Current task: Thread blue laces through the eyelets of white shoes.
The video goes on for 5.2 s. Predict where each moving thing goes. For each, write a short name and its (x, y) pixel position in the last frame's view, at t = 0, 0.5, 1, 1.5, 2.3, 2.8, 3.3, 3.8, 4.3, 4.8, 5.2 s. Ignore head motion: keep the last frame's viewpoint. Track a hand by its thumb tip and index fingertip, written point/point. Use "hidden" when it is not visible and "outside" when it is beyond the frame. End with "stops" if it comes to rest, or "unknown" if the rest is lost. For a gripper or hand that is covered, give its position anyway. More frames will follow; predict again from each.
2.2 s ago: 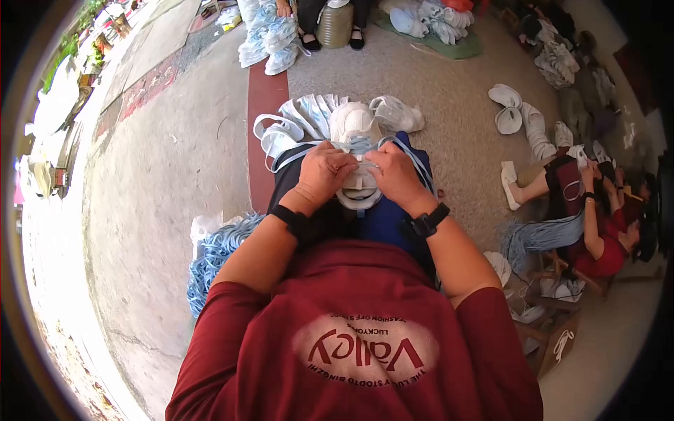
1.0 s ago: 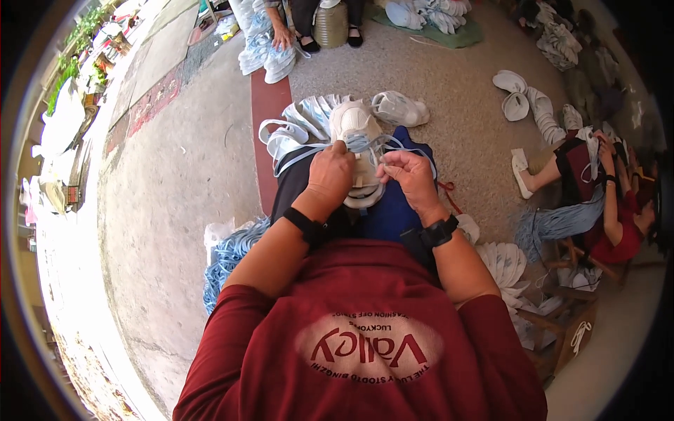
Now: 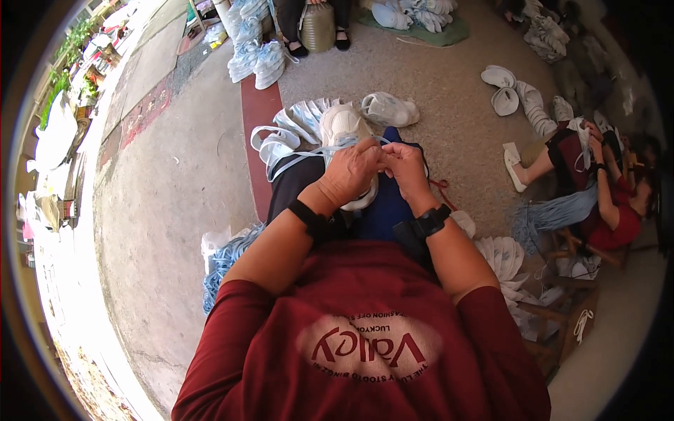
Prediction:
left hand: (377, 165)/(375, 161) (377, 227)/(375, 222) (365, 227)/(363, 226) (341, 167)/(340, 164) (305, 166)/(303, 166) (254, 153)/(254, 162) (300, 174)/(291, 153) (327, 146)/(327, 148) (333, 158)/(326, 159) (331, 153)/(332, 159) (326, 156)/(320, 161)
right hand: (380, 154)/(377, 155) (368, 157)/(370, 160) (355, 162)/(357, 161) (362, 161)/(362, 161) (361, 176)/(357, 170) (436, 153)/(438, 154) (410, 160)/(414, 150) (371, 145)/(372, 154) (372, 157)/(382, 170) (375, 152)/(380, 165) (381, 145)/(382, 154)

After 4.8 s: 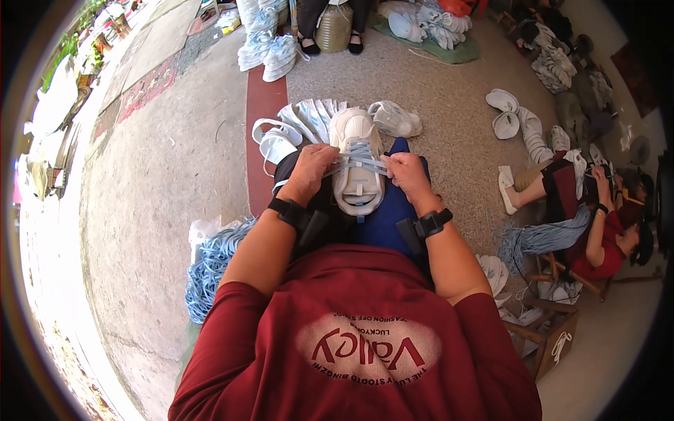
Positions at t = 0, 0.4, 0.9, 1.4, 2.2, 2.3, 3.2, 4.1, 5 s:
left hand: (340, 154)/(340, 161) (333, 156)/(326, 161) (278, 169)/(273, 167) (333, 193)/(330, 176) (204, 235)/(205, 236) (203, 239)/(204, 240) (316, 197)/(314, 199) (337, 166)/(332, 169) (362, 170)/(361, 167)
right hand: (383, 159)/(386, 172) (389, 153)/(389, 161) (446, 185)/(451, 181) (393, 178)/(387, 163) (482, 249)/(481, 253) (483, 255)/(481, 259) (397, 195)/(405, 196) (373, 159)/(379, 161) (376, 166)/(378, 165)

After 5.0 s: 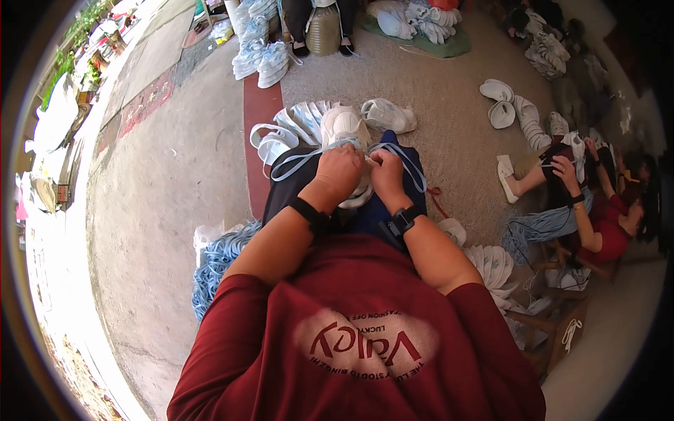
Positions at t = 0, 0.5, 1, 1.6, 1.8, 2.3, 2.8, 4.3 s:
left hand: (354, 164)/(353, 162) (309, 152)/(309, 158) (335, 154)/(332, 158) (340, 158)/(336, 159) (344, 162)/(339, 163) (334, 161)/(336, 158) (329, 166)/(328, 161) (229, 205)/(230, 204)
right hand: (369, 160)/(371, 159) (348, 165)/(346, 163) (356, 169)/(349, 158) (353, 173)/(350, 161) (352, 166)/(350, 162) (345, 163)/(346, 161) (389, 161)/(389, 164) (473, 208)/(474, 205)

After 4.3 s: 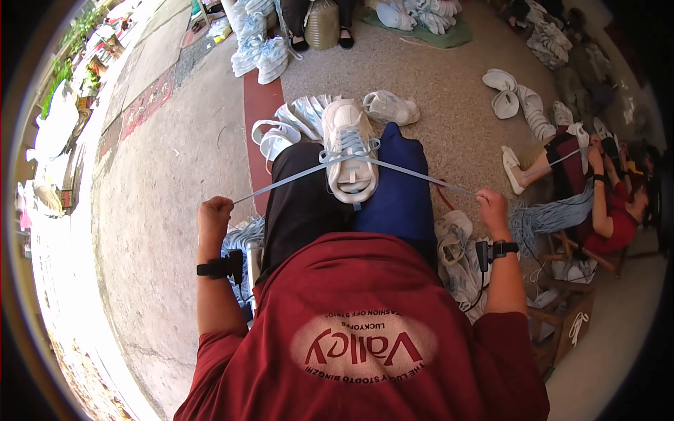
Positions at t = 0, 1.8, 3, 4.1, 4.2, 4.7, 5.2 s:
left hand: (231, 204)/(232, 203) (338, 160)/(337, 160) (340, 157)/(340, 155) (344, 148)/(344, 151) (348, 145)/(347, 151) (340, 159)/(336, 140) (338, 147)/(331, 133)
right hand: (478, 199)/(478, 196) (369, 157)/(369, 158) (366, 151)/(365, 153) (366, 161)/(373, 141) (368, 166)/(374, 141) (367, 166)/(375, 135) (363, 157)/(374, 129)

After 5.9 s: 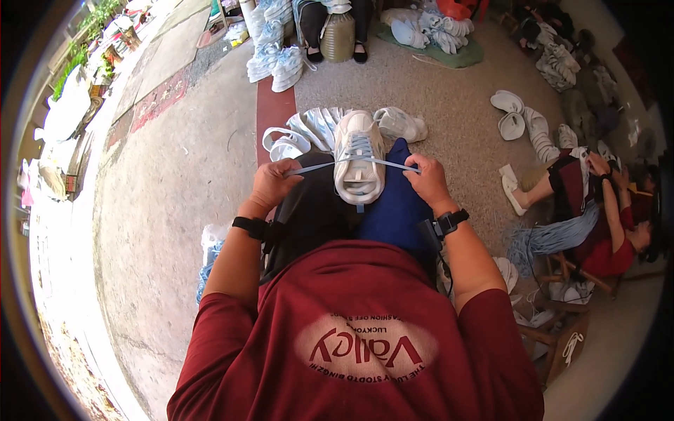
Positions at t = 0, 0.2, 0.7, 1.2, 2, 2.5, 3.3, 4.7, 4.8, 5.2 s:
left hand: (297, 175)/(294, 169) (295, 175)/(293, 170) (250, 176)/(250, 176) (208, 234)/(209, 235) (169, 190)/(165, 195) (253, 203)/(251, 209) (337, 166)/(331, 168) (341, 179)/(334, 180) (330, 183)/(324, 184) (341, 154)/(341, 158)
right hand: (405, 170)/(410, 164) (421, 177)/(426, 176) (479, 184)/(480, 184) (510, 250)/(512, 254) (570, 195)/(572, 196) (442, 216)/(444, 215) (374, 157)/(379, 160) (377, 164)/(381, 160) (369, 163)/(371, 157) (359, 168)/(356, 163)

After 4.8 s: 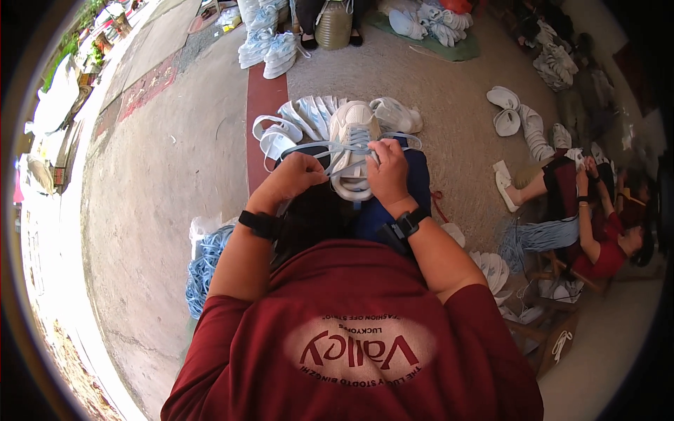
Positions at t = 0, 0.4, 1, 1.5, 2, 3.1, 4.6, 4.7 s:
left hand: (327, 177)/(320, 178) (339, 146)/(339, 151) (350, 161)/(344, 160) (338, 160)/(338, 160) (342, 160)/(338, 159) (217, 194)/(214, 194) (363, 160)/(358, 161) (365, 161)/(360, 161)
right hand: (368, 157)/(370, 151) (357, 162)/(355, 157) (359, 161)/(354, 154) (381, 158)/(381, 166) (414, 164)/(418, 177) (485, 206)/(487, 205) (369, 163)/(372, 162) (370, 162)/(372, 163)

